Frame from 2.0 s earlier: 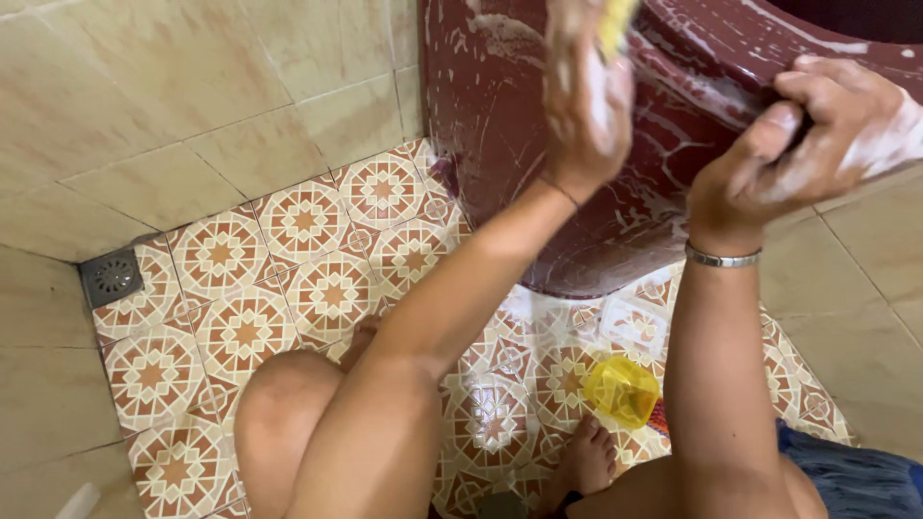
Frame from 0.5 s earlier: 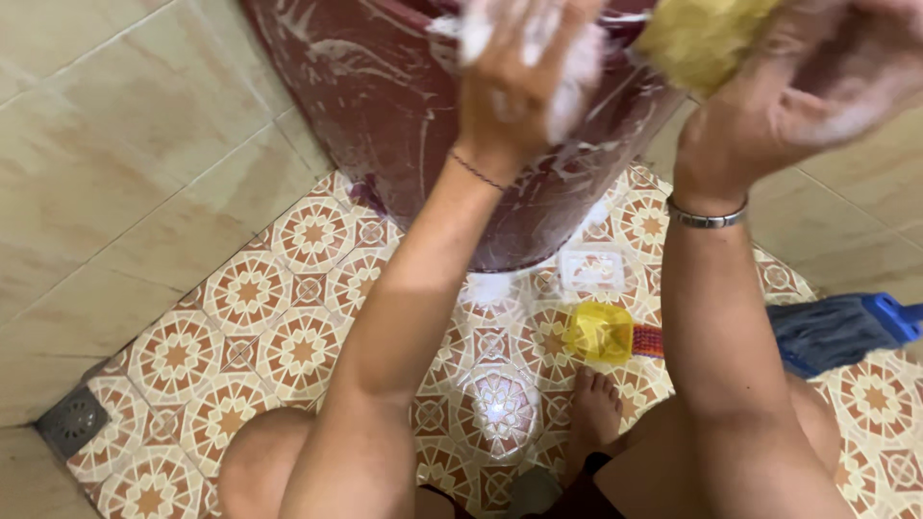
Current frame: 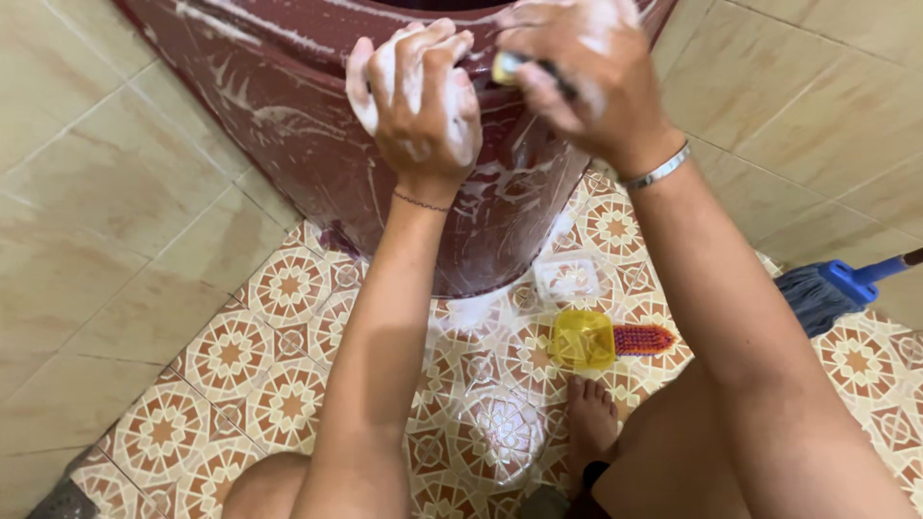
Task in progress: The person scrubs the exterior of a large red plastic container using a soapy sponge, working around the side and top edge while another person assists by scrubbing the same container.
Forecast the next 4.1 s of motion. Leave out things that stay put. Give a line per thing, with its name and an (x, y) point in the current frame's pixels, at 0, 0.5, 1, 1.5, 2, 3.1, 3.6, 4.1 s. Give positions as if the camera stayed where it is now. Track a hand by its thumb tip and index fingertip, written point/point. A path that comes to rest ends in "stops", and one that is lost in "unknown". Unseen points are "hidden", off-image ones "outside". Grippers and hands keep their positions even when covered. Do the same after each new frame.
yellow and green sponge: (525, 71) (496, 90) (635, 28) (594, 76) (551, 97) (574, 101) (592, 83) (606, 81)
left hand: (462, 71)/(460, 41) (468, 80)/(461, 49) (459, 80)/(459, 52) (480, 79)/(471, 45) (484, 82)/(469, 46) (491, 86)/(471, 44) (538, 66)/(506, 27) (545, 70)/(510, 42)
right hand: (532, 63)/(522, 48) (486, 85)/(488, 51) (611, 42)/(627, 24) (572, 65)/(585, 54) (526, 99)/(552, 97) (538, 91)/(571, 89) (566, 75)/(586, 73) (578, 73)/(598, 71)

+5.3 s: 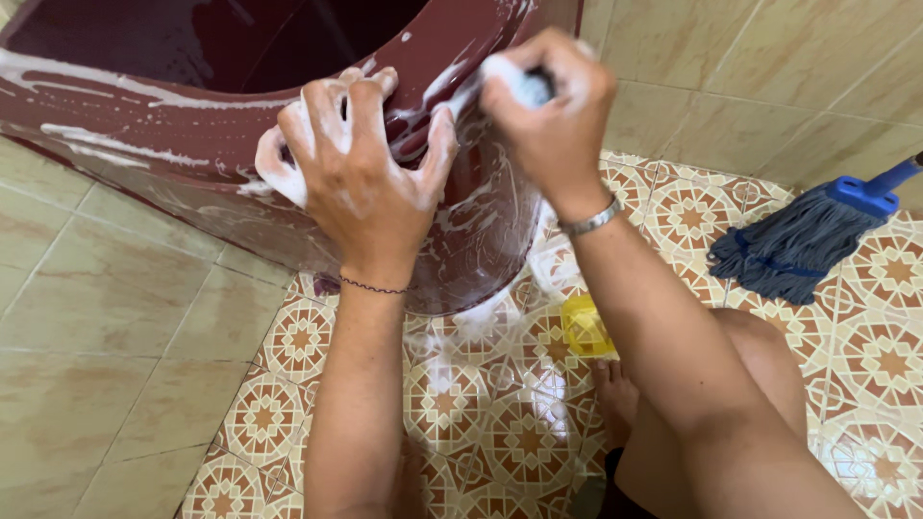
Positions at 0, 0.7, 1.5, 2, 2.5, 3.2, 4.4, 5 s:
yellow and green sponge: (526, 87) (503, 110) (578, 46) (557, 77) (479, 156) (498, 137) (522, 108) (504, 134)
left hand: (438, 107)/(386, 86) (436, 130)/(390, 81) (437, 135)/(397, 82) (436, 140)/(392, 82) (431, 144)/(385, 93) (414, 139)/(379, 89) (410, 152)/(376, 97) (376, 169)/(373, 109)
right hand: (489, 73)/(508, 73) (467, 101)/(489, 100) (547, 22)/(568, 31) (527, 62)/(542, 61) (459, 163)/(462, 154) (480, 160)/(501, 130) (530, 144)/(536, 88) (493, 170)/(505, 129)

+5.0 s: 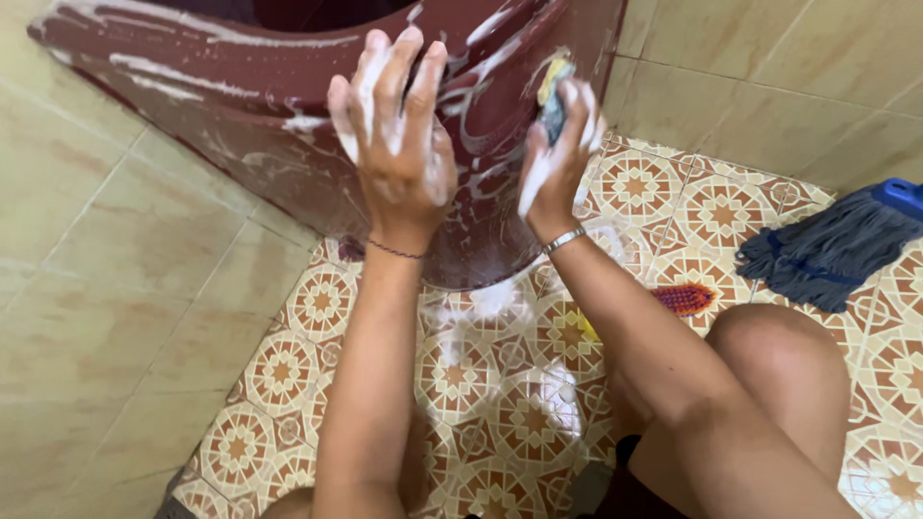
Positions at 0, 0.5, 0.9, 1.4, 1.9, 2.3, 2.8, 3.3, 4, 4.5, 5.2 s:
yellow and green sponge: (554, 94) (562, 209) (600, 259) (553, 262) (572, 170) (537, 219) (509, 292) (477, 309) (457, 335) (457, 314) (463, 303)
clear plastic tray: (601, 248) (601, 248) (573, 266) (589, 263) stops
left hand: (428, 111)/(435, 45) (491, 256)/(519, 228) (530, 309)/(529, 292) (548, 293)/(541, 275) (526, 290)/(530, 275) (436, 316)/(438, 306) (420, 364)/(422, 352) (416, 372)/(412, 360) (460, 343)/(451, 335) (459, 307)/(449, 298) (447, 299)/(426, 294)
right hand: (537, 131)/(556, 87) (571, 223)/(568, 202) (598, 259)/(602, 250) (564, 265)/(561, 255) (570, 175)/(573, 165) (545, 215)/(546, 209) (515, 281)/(517, 281) (478, 309)/(485, 294) (466, 341)/(463, 323) (473, 300)/(465, 307) (487, 294)/(486, 292)

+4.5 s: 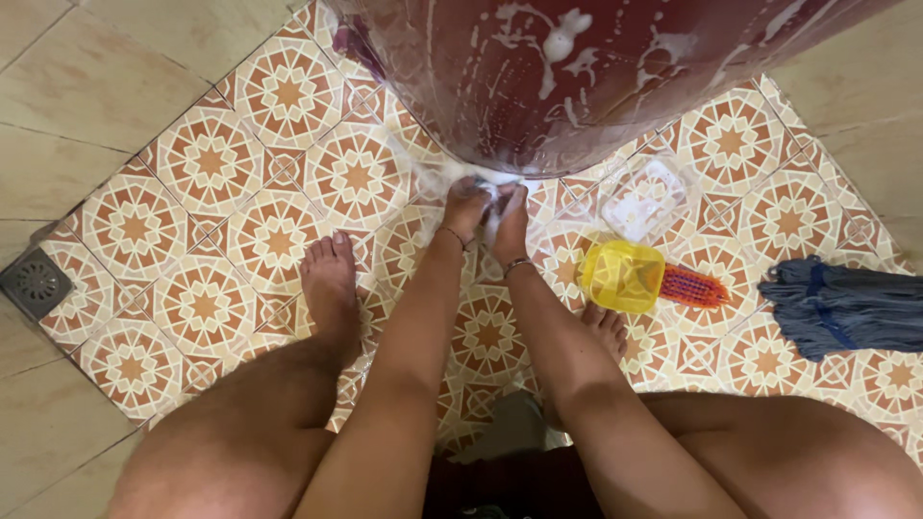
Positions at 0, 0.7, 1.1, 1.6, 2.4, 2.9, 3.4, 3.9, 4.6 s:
yellow and green sponge: (489, 193) (500, 184) (510, 183) (518, 206) (611, 150) (746, 64) outside outside outside
left hand: (494, 186)/(486, 172) (486, 173)/(463, 156) (497, 185)/(484, 169) (495, 206)/(484, 198) (581, 160)/(563, 159) (561, 43)/(579, 22) (383, 39)/(395, 30) outside outside
right hand: (514, 185)/(501, 189) (530, 184)/(530, 181) (530, 184)/(537, 176) (530, 212)/(542, 207) (618, 154)/(643, 144) (683, 79)/(760, 48) outside outside (698, 19)/outside

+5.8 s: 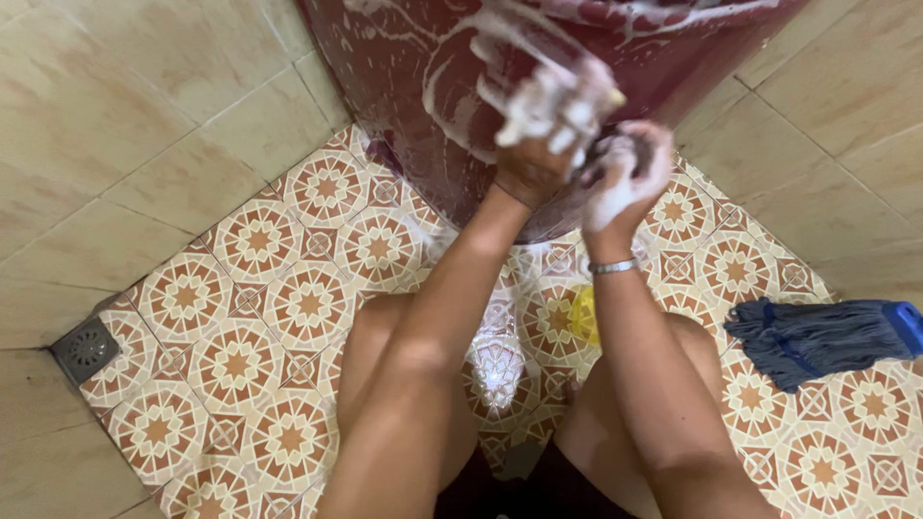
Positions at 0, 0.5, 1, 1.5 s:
yellow and green sponge: (565, 107) (605, 161) (580, 119) (619, 136)
left hand: (583, 105)/(589, 68) (598, 175)/(624, 163) (560, 117)/(576, 82) (597, 157)/(600, 134)
right hand: (629, 143)/(626, 131) (631, 154)/(612, 130) (571, 152)/(570, 125) (634, 121)/(620, 117)

